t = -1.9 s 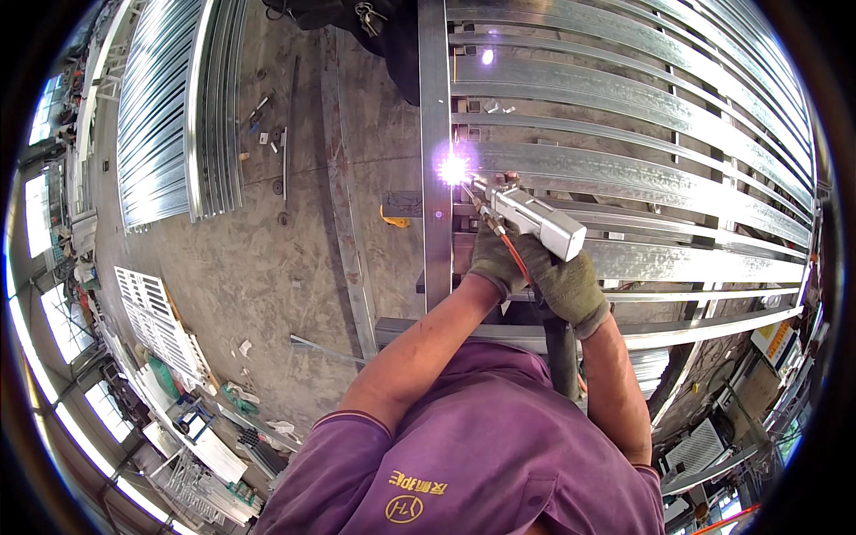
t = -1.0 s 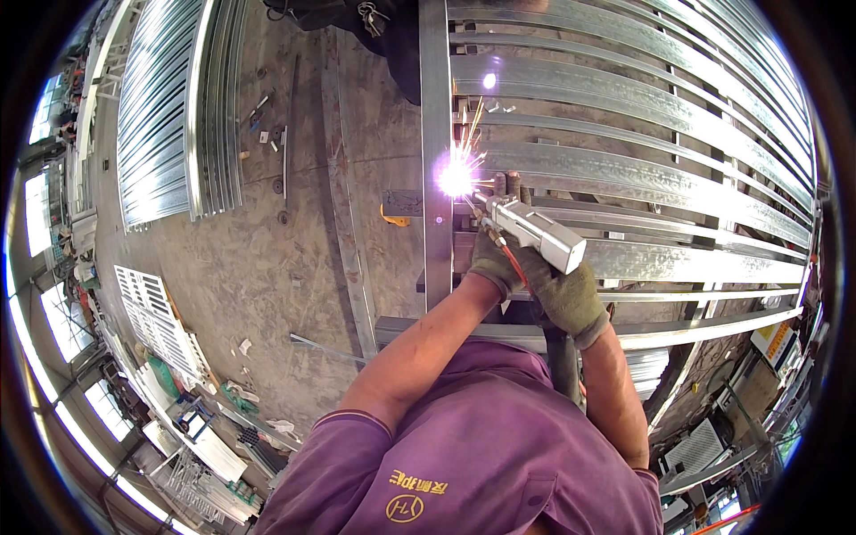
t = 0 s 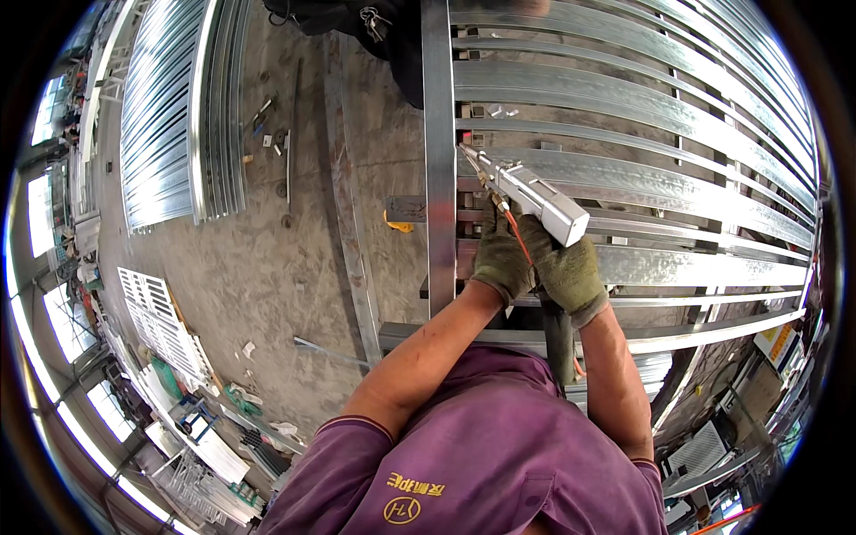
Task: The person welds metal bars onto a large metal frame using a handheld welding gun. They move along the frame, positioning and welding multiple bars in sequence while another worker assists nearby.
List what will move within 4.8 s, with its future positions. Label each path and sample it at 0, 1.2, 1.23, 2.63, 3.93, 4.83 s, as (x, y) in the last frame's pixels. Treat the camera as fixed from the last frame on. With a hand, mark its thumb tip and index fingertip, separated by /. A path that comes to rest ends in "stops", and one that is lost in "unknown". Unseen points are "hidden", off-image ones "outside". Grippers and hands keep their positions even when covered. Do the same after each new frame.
silver handheld welding gun: (539, 201) (530, 214) (530, 214) (528, 230) (526, 245) (541, 262)
left hand: (547, 252)/(549, 220) (525, 226)/(532, 210) (523, 225)/(532, 210) (535, 230)/(528, 194) (530, 234)/(525, 192) (532, 240)/(521, 193)
right hand: (525, 227)/(530, 211) (510, 237)/(518, 225) (510, 237)/(518, 225) (509, 257)/(518, 246) (511, 269)/(517, 250) (526, 284)/(529, 265)

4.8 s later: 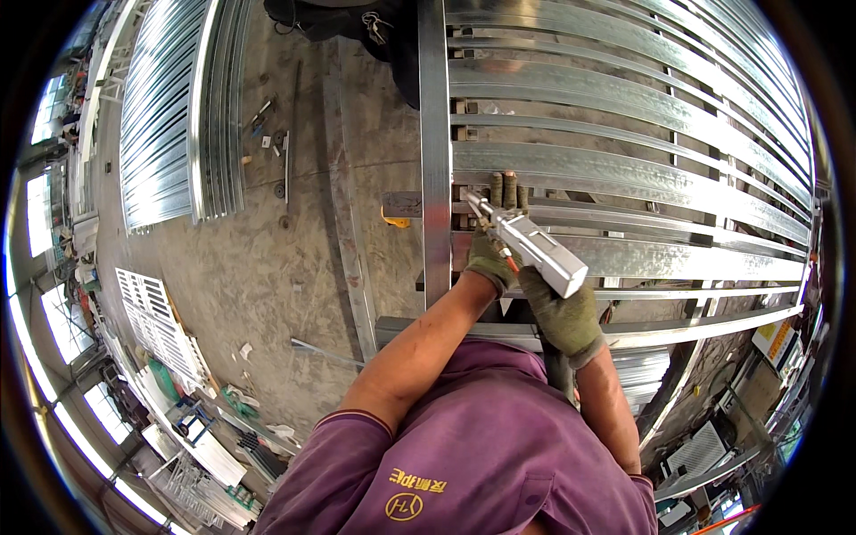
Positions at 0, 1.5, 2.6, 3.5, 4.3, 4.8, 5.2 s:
silver handheld welding gun: (538, 251) (532, 259) (527, 253) (528, 259) (526, 267) (567, 255) (529, 253)
left hand: (529, 235)/(518, 188) (546, 272)/(532, 230) (532, 268)/(538, 234) (539, 266)/(515, 217) (530, 262)/(508, 216) (536, 266)/(508, 224) (546, 275)/(530, 228)
right hand: (523, 272)/(526, 255) (520, 286)/(523, 267) (516, 280)/(518, 259) (517, 285)/(519, 267) (514, 293)/(518, 274) (553, 284)/(554, 265) (520, 284)/(525, 264)

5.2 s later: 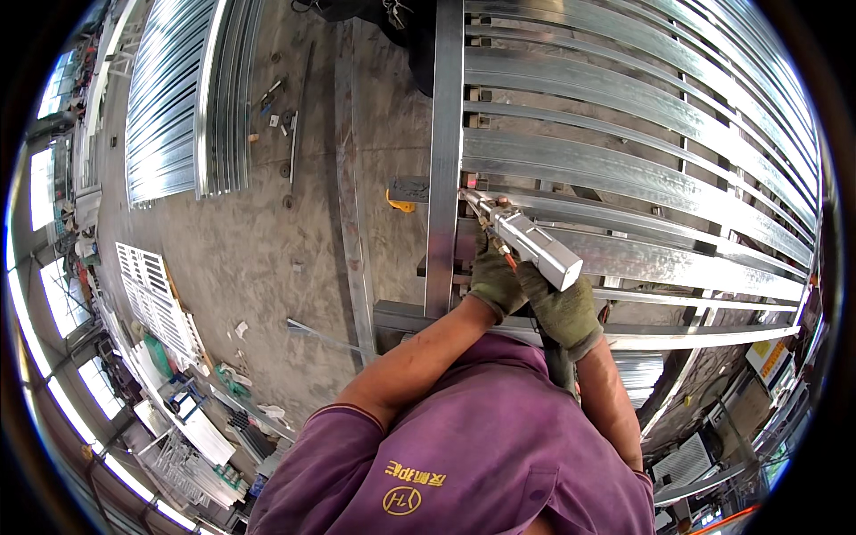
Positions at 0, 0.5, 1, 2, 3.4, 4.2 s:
silver handheld welding gun: (532, 245) (530, 249) (529, 251) (584, 159) (545, 148) (544, 154)
left hand: (548, 269)/(535, 220) (544, 262)/(528, 213) (536, 258)/(518, 208) (563, 185)/(543, 146) (502, 148)/(519, 121) (536, 158)/(534, 126)
right hand: (522, 275)/(528, 255) (516, 278)/(523, 260) (515, 279)/(521, 260) (570, 191)/(570, 177) (531, 173)/(534, 152) (531, 177)/(532, 157)

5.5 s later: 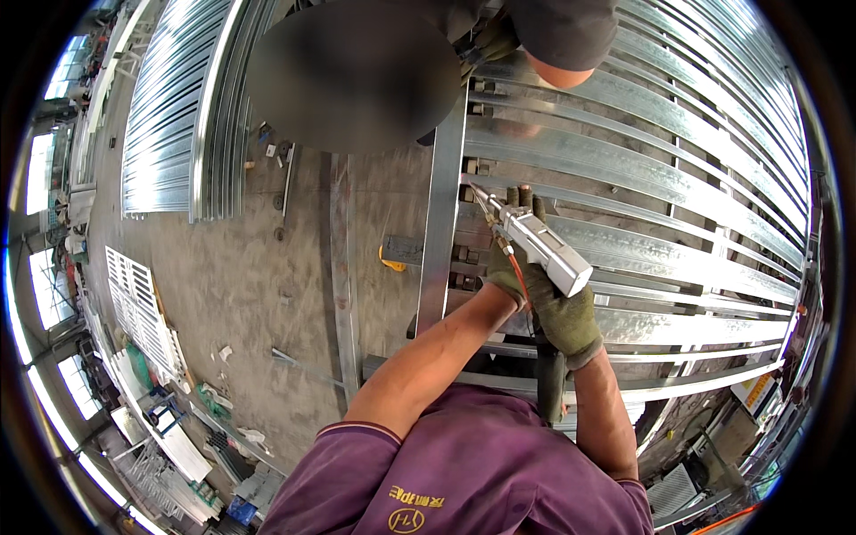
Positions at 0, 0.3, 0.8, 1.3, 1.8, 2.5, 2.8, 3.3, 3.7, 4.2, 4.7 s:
silver handheld welding gun: (543, 247) (559, 217) (553, 162) (547, 157) (543, 158) (542, 162) (541, 163) (541, 167) (538, 171) (538, 175) (537, 178)
left hand: (561, 248)/(538, 199) (547, 209)/(553, 188) (529, 188)/(539, 168) (513, 167)/(546, 160) (511, 167)/(543, 162) (510, 168)/(539, 158) (512, 169)/(542, 162) (512, 171)/(535, 158) (513, 169)/(533, 157) (520, 177)/(528, 162) (522, 175)/(528, 155)
right hand: (526, 274)/(533, 253) (550, 241)/(550, 224) (543, 180)/(540, 172) (534, 175)/(530, 170) (528, 176)/(526, 170) (527, 181)/(524, 175) (528, 184)/(523, 179) (528, 188)/(525, 175) (527, 193)/(524, 185) (525, 197)/(525, 184) (523, 200)/(523, 187)

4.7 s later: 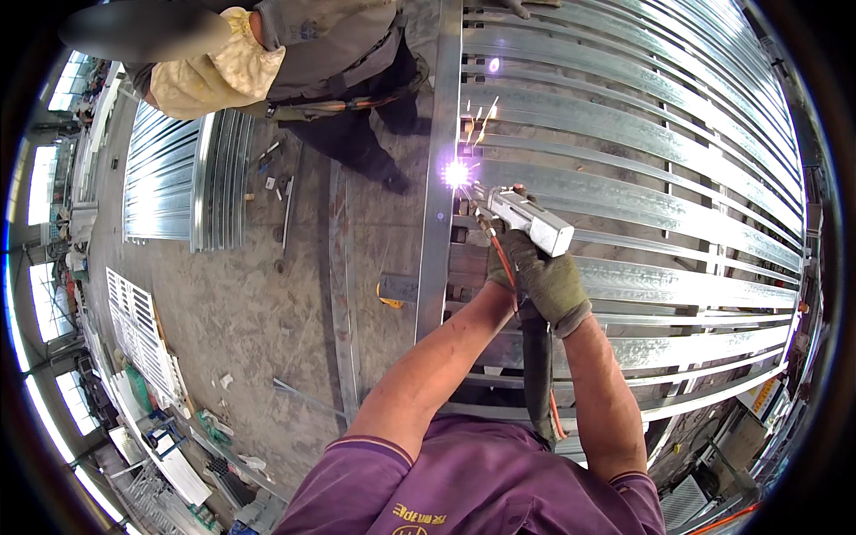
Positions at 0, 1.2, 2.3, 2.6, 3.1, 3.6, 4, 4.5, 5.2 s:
silver handheld welding gun: (527, 218) (524, 228) (523, 236) (522, 239) (527, 261) (537, 304) (572, 323) (596, 341) (620, 348)
left hand: (513, 214)/(519, 193) (523, 227)/(519, 196) (553, 234)/(526, 192) (550, 235)/(525, 192) (556, 241)/(528, 195) (545, 237)/(516, 192) (537, 235)/(512, 188) (532, 230)/(505, 185) (524, 224)/(497, 182)
right hand: (513, 240)/(514, 226) (510, 249)/(512, 230) (508, 259)/(511, 240) (509, 261)/(508, 243) (511, 286)/(513, 266) (522, 332)/(526, 312) (554, 350)/(559, 330) (580, 364)/(584, 346) (604, 368)/(606, 352)

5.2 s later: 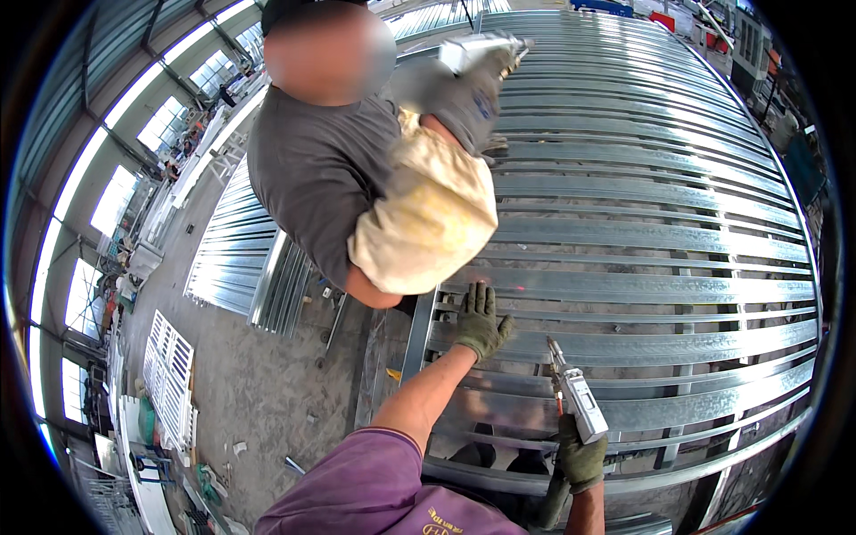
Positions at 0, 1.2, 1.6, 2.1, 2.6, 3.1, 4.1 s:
silver handheld welding gun: (579, 400) (605, 408) (604, 409) (606, 410) (606, 398) (601, 384) (613, 371)
left hand: (508, 319)/(487, 287) (508, 317)/(486, 285) (508, 318)/(486, 286) (518, 301)/(495, 274) unknown
right hand: (563, 417)/(568, 407) (591, 425)/(594, 420) (589, 426)/(592, 418) (591, 425)/(594, 419) (591, 416)/(592, 413) (586, 404)/(589, 398) (605, 388)/(602, 387)

